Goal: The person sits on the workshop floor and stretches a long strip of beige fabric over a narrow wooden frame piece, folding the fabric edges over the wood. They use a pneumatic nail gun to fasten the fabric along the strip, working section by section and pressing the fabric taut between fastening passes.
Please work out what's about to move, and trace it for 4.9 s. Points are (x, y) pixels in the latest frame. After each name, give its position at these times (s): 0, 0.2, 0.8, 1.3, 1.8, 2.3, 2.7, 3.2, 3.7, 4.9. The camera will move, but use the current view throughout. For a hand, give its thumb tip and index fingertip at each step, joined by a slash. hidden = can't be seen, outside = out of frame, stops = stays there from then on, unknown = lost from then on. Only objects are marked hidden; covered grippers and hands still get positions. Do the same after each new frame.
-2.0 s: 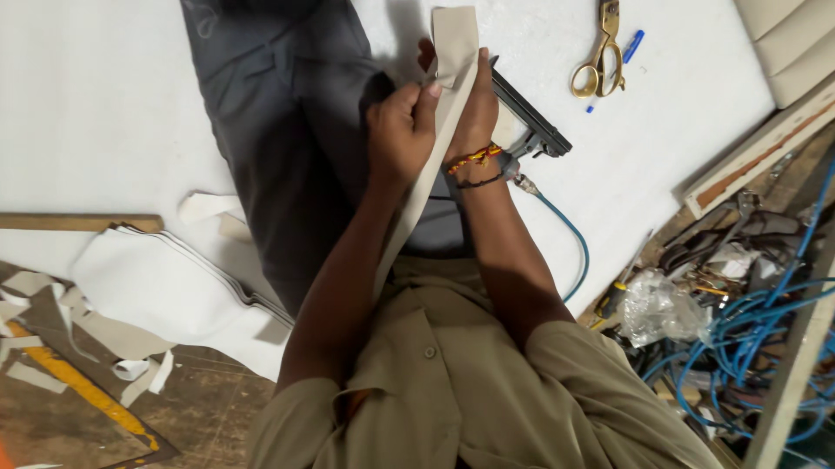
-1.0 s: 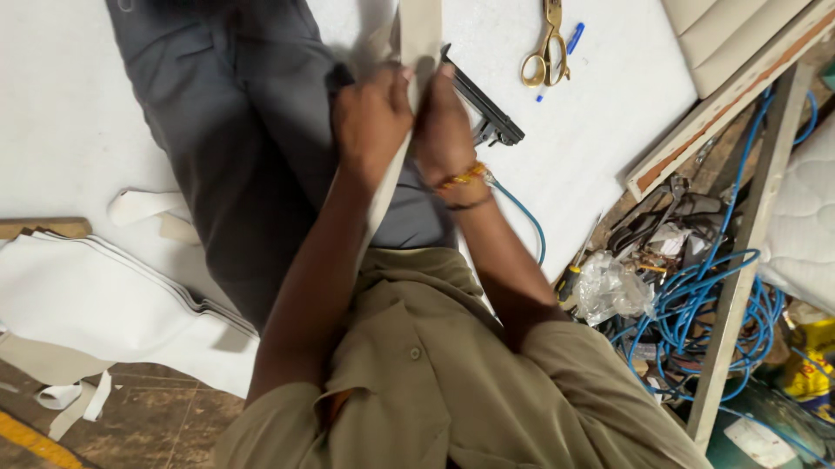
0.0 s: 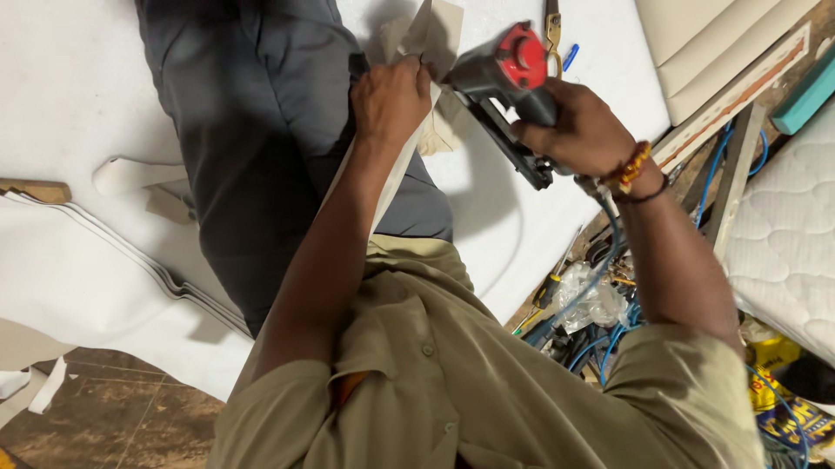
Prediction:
wooden strip wrapped in beige fabric: (402, 156) (398, 165) (388, 145) (366, 134) (356, 130) (356, 128) (379, 141) (385, 123) (373, 130) (386, 123)
grey and red pneumatic nail gun: (506, 98) (488, 89) (498, 159) (487, 162) (487, 162) (487, 162) (487, 162) (487, 162) (487, 162) (477, 45)
left hand: (425, 68)/(417, 75) (415, 78)/(410, 76) (422, 43)/(400, 68) (399, 29)/(386, 38) (385, 28)/(365, 29) (366, 26)/(355, 48) (389, 39)/(381, 62) (398, 38)/(392, 48) (385, 24)/(376, 44) (400, 37)/(389, 46)
right hand: (521, 135)/(523, 107) (499, 122)/(501, 94) (476, 181)/(490, 163) (434, 10)/(403, 1) outside outside (430, 30)/(387, 33) (442, 61)/(406, 32) (406, 73)/(412, 24) (486, 78)/(483, 53)

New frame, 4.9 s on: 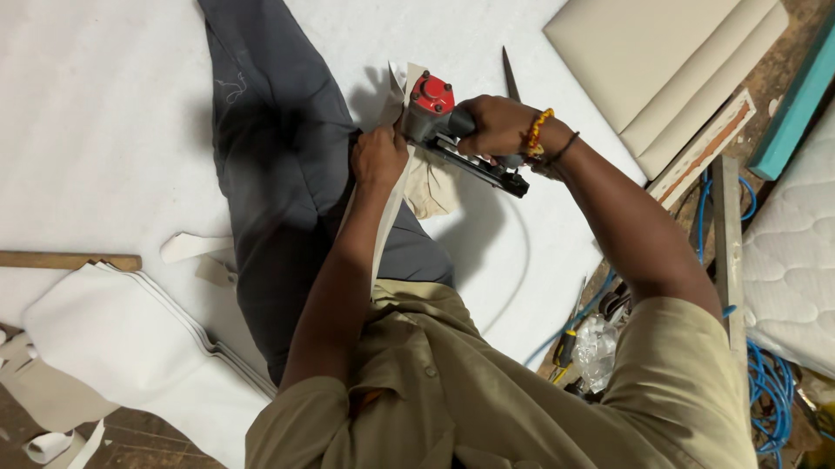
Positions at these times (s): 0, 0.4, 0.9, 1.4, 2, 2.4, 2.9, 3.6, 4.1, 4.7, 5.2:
wooden strip wrapped in beige fabric: (393, 198) (387, 198) (376, 193) (369, 191) (379, 172) (389, 186) (381, 188) (390, 194) (392, 196) (389, 189) (369, 183)
grey and red pneumatic nail gun: (446, 124) (495, 127) (471, 200) (472, 208) (472, 208) (472, 208) (472, 208) (467, 211) (478, 136) (480, 124) (466, 205)
left hand: (400, 133)/(392, 140) (398, 126)/(388, 139) (387, 122)/(371, 138) (379, 132)/(365, 146) (380, 122)/(375, 138) (381, 122)/(379, 139) (378, 120)/(374, 142) (392, 122)/(386, 136) (393, 123)/(387, 139) (386, 120)/(383, 134) (368, 115)/(357, 140)
right hand: (462, 149)/(459, 133) (486, 166)/(505, 130) (439, 199)/(449, 189) (396, 75)/(386, 66) (376, 98)/(354, 76) (413, 107)/(376, 98) (403, 134)/(407, 112) (453, 231)/(471, 221) (494, 164)/(495, 132) (481, 162)/(493, 119) (442, 210)/(444, 202)

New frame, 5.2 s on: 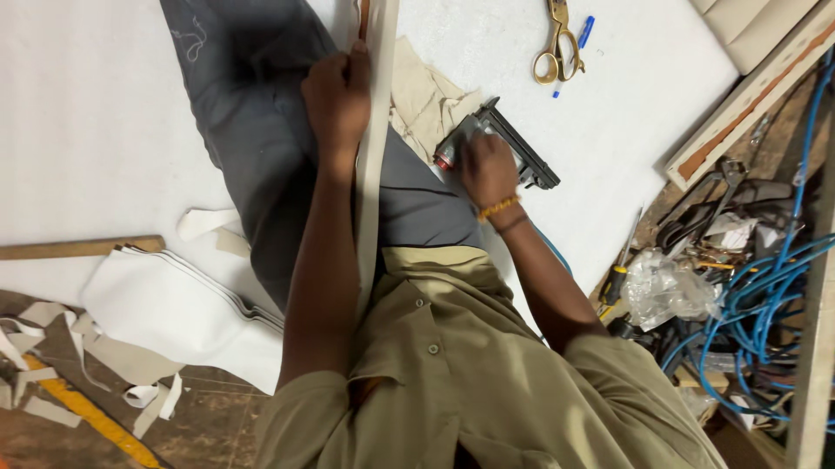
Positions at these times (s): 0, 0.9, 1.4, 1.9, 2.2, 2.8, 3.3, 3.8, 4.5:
wooden strip wrapped in beige fabric: (374, 130) (388, 140) (387, 141) (366, 109) (379, 105) (381, 114) (385, 128) (385, 115) (393, 134)
left hand: (359, 44)/(353, 79) (365, 48)/(366, 74) (375, 41)/(372, 68) (365, 58)/(350, 81) (372, 68)/(362, 77) (376, 57)/(374, 75) (370, 59)/(368, 91) (368, 58)/(370, 85) (386, 59)/(384, 75)
right hand: (466, 147)/(468, 137) (405, 20)/(386, 44) (463, 113)/(459, 116) (359, 110)/(388, 60) (357, 136)/(395, 70) (361, 160)/(383, 82) (371, 167)/(406, 80) (374, 150)/(406, 52) (477, 187)/(496, 168)

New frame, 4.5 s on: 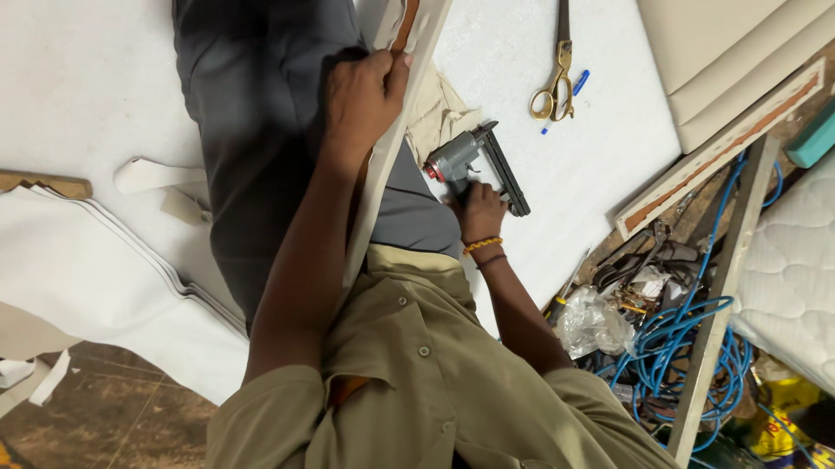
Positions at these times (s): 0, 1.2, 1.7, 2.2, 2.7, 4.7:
wooden strip wrapped in beige fabric: (393, 130) (400, 119) (402, 138) (413, 127) (406, 117) (427, 129)
grey and red pneumatic nail gun: (475, 165) (544, 100) (479, 174) (520, 195) (520, 195) (478, 172)
left hand: (406, 54)/(397, 69) (414, 38)/(402, 59) (426, 47)/(398, 76) (436, 66)/(418, 80) (432, 52)/(411, 80) (445, 59)/(440, 58)
right hand: (449, 200)/(471, 186) (524, 134)/(550, 91) (463, 189)/(468, 175) (467, 21)/(451, 11) outside (474, 180)/(488, 176)

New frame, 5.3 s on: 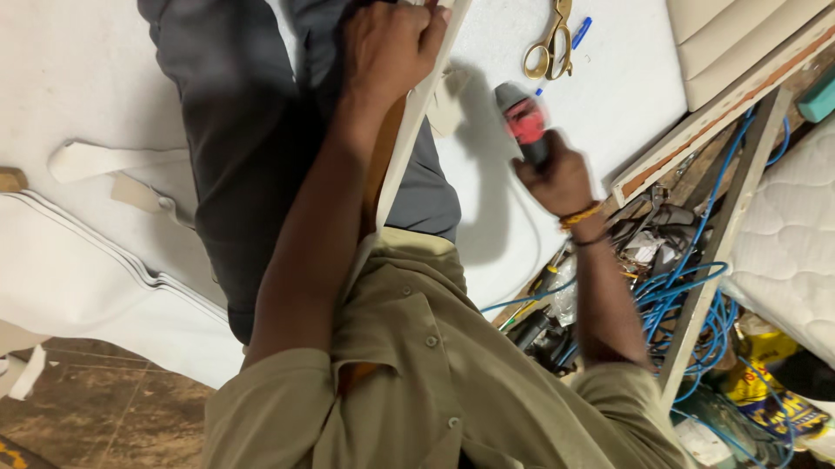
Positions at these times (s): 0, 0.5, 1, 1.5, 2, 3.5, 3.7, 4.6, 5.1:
wooden strip wrapped in beige fabric: (414, 104) (418, 105) (406, 81) (355, 49) (352, 46) (371, 63) (385, 64) (394, 67) (401, 83)
grey and red pneumatic nail gun: (524, 128) (522, 36) (565, 91) (488, 163) (491, 176) stops
left hand: (444, 8)/(418, 40) (437, 23)/(425, 30) outside/(403, 19) outside/(352, 8) outside/(347, 7) outside outside (411, 28)/(388, 33) (413, 28)/(389, 45)
right hand: (516, 163)/(534, 144) (548, 82)/(540, 46) (543, 136)/(574, 84) (448, 172)/(461, 158) outside (398, 134)/(386, 91) (371, 148)/(402, 89) (358, 135)/(420, 73) (380, 122)/(432, 34)

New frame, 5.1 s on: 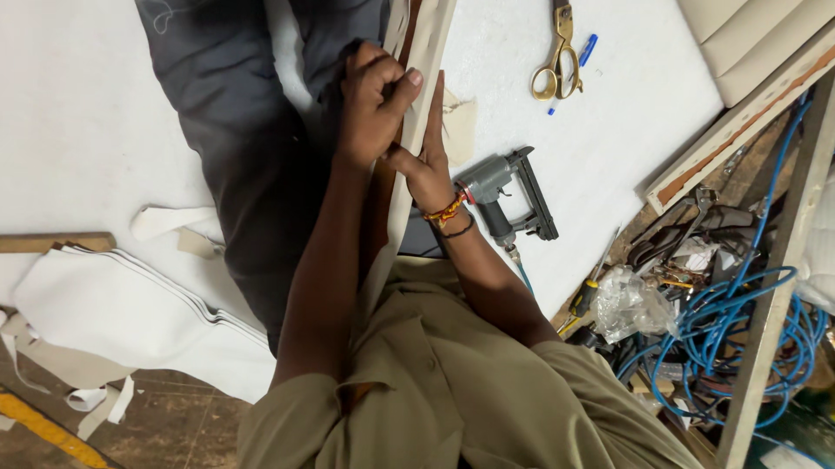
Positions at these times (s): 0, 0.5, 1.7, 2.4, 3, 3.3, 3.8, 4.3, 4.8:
wooden strip wrapped in beige fabric: (412, 124) (420, 127) (437, 129) (420, 139) (387, 130) (379, 117) (378, 83) (428, 95) (451, 97)
grey and red pneumatic nail gun: (505, 193) (505, 193) (499, 93) (510, 192) (523, 213) stops
left hand: (418, 74)/(398, 92) (431, 74)/(407, 90) (445, 79)/(437, 74) (431, 124)/(399, 117) (394, 170)/(365, 174) (377, 160)/(349, 172) (353, 102)/(350, 113) (401, 144)/(407, 162) (425, 139)/(427, 157)
right hand: (396, 161)/(437, 75) (473, 171)/(502, 146) (523, 128)/(523, 87) (489, 213)/(498, 201) (387, 59)/(424, 14) (365, 17)/outside (370, 23)/outside (480, 18)/(404, 30) (478, 52)/(451, 28)

